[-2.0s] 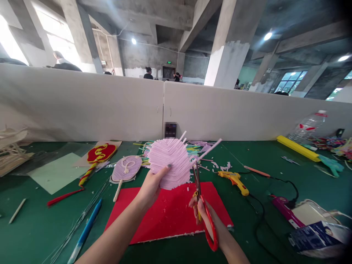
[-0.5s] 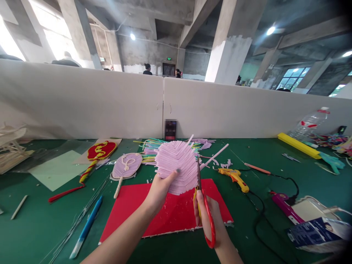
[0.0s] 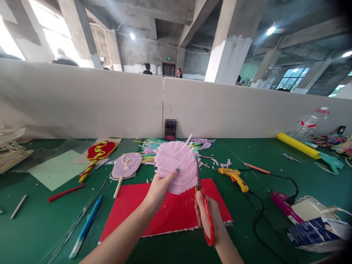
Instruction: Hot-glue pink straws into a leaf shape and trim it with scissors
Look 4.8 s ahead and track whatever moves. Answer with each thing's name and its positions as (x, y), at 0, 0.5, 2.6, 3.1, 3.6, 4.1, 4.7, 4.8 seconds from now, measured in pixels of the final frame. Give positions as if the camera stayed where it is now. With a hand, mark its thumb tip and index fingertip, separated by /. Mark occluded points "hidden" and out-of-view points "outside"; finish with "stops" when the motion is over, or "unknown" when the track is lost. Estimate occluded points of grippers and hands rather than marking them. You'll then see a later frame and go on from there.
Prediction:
pink straw leaf: (176, 166) (169, 162) (168, 184) (168, 184) (169, 185) (170, 189) (174, 198) (173, 198)
red and yellow scissors: (200, 194) hidden (235, 199) stops
yellow hot glue gun: (233, 175) (233, 175) hidden (249, 127) (221, 166) (234, 170) (230, 171) (228, 170)
left hand: (180, 168)/(177, 160) (174, 164)/(170, 158) (168, 186)/(168, 180) (168, 186)/(168, 182) (165, 184)/(169, 181) (170, 187)/(167, 182) (168, 190)/(162, 182) (168, 190)/(160, 180)

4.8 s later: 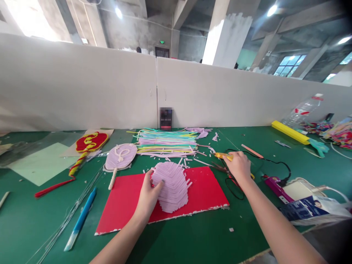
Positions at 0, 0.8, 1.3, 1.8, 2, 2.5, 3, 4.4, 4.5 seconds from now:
pink straw leaf: (171, 186) (171, 191) (170, 191) (169, 196) stops
yellow hot glue gun: (225, 157) (229, 165) stops
pink straw piece: (203, 163) (205, 155) (204, 159) (187, 173) (190, 173) (175, 195) (176, 200) (179, 193) (180, 193)
left hand: (165, 179)/(156, 169) (159, 177)/(158, 175) (155, 174)/(156, 168) (167, 182)/(170, 180) (172, 184)/(170, 179) (170, 181)/(173, 184) (174, 184)/(175, 189) (178, 191)/(184, 196) (179, 194)/(185, 196)
right hand: (225, 156)/(229, 155) (208, 157)/(208, 160) (209, 159)/(210, 160) (193, 173)/(194, 171) (194, 171)/(195, 171) (180, 185)/(183, 183) (182, 180)/(181, 180) (187, 177)/(187, 180) (187, 177)/(187, 179)

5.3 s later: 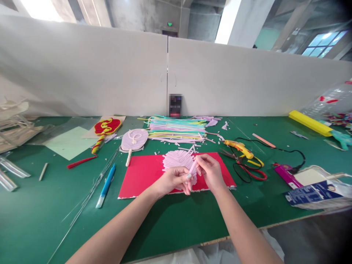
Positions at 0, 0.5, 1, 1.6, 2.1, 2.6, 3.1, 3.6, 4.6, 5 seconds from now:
left hand: (193, 175)/(189, 181) (193, 170)/(190, 180) (192, 171)/(188, 183) (185, 172)/(182, 177) (185, 172)/(181, 175) (184, 170)/(178, 174) stops

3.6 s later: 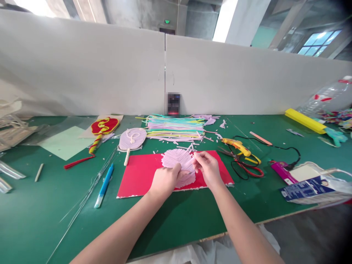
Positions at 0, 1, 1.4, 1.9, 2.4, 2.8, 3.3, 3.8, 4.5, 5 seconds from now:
left hand: (183, 169)/(176, 174) (183, 170)/(176, 173) (182, 170)/(175, 173) (181, 169)/(175, 173) (182, 168)/(176, 174) (181, 167)/(180, 174) (182, 169)/(181, 173) (184, 171)/(184, 177) (183, 173)/(185, 177) (178, 162)/(177, 170)
right hand: (195, 154)/(196, 160) (196, 153)/(196, 159) (196, 153)/(196, 159) (196, 153)/(196, 159) (196, 153)/(196, 159) (196, 153)/(197, 158) (197, 152)/(197, 158) (193, 157)/(194, 160) (184, 166)/(185, 169) (187, 161)/(189, 167)

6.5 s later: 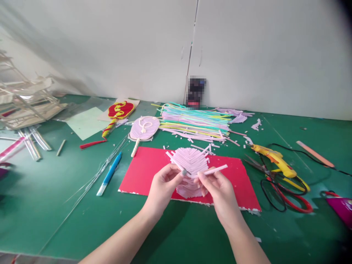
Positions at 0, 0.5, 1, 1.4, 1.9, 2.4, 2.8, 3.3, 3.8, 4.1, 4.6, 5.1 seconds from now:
pink straw piece: (194, 176) (194, 178) (194, 181) (195, 183) (195, 184) (199, 190) (196, 186) (202, 189) (201, 187) (202, 187) (207, 184) (208, 185)
left hand: (187, 171)/(184, 173) (190, 174)/(185, 177) (195, 179)/(191, 181) (195, 181)/(191, 182) (196, 183)/(191, 184) (183, 209)/(191, 203) (194, 223)/(194, 198) (195, 221)/(192, 194) (190, 215)/(194, 194) stops
right hand: (200, 172)/(200, 177) (193, 175)/(192, 180) (196, 175)/(195, 185) (198, 174)/(199, 185) (199, 174)/(198, 183) (200, 185)/(200, 192) (196, 185)/(196, 191) (201, 183)/(204, 187) (202, 181)/(207, 184) (205, 183)/(216, 170) (207, 186)/(206, 181) (212, 187)/(209, 186)

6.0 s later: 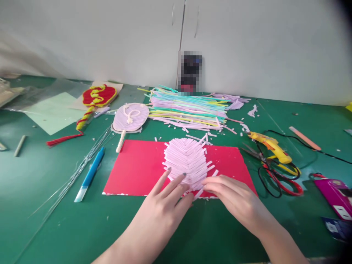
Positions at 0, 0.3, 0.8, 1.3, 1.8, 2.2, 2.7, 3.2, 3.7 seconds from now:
pink straw piece: (201, 191) (202, 196) (204, 196) (200, 190) (197, 182) (198, 182) stops
left hand: (187, 201)/(195, 198) (193, 201)/(194, 205) (193, 200)/(197, 206) (191, 199)/(197, 194) (190, 212)/(190, 188) (188, 215)/(189, 188) (191, 215)/(193, 189) (193, 218)/(194, 190) (190, 214)/(194, 190)
right hand: (217, 191)/(203, 191) (218, 196)/(206, 194) (209, 201)/(200, 202) (207, 196)/(198, 196) (202, 185)/(195, 188) (205, 184)/(199, 186) (205, 182)/(199, 183) (214, 187)/(205, 171) (215, 189)/(205, 176)

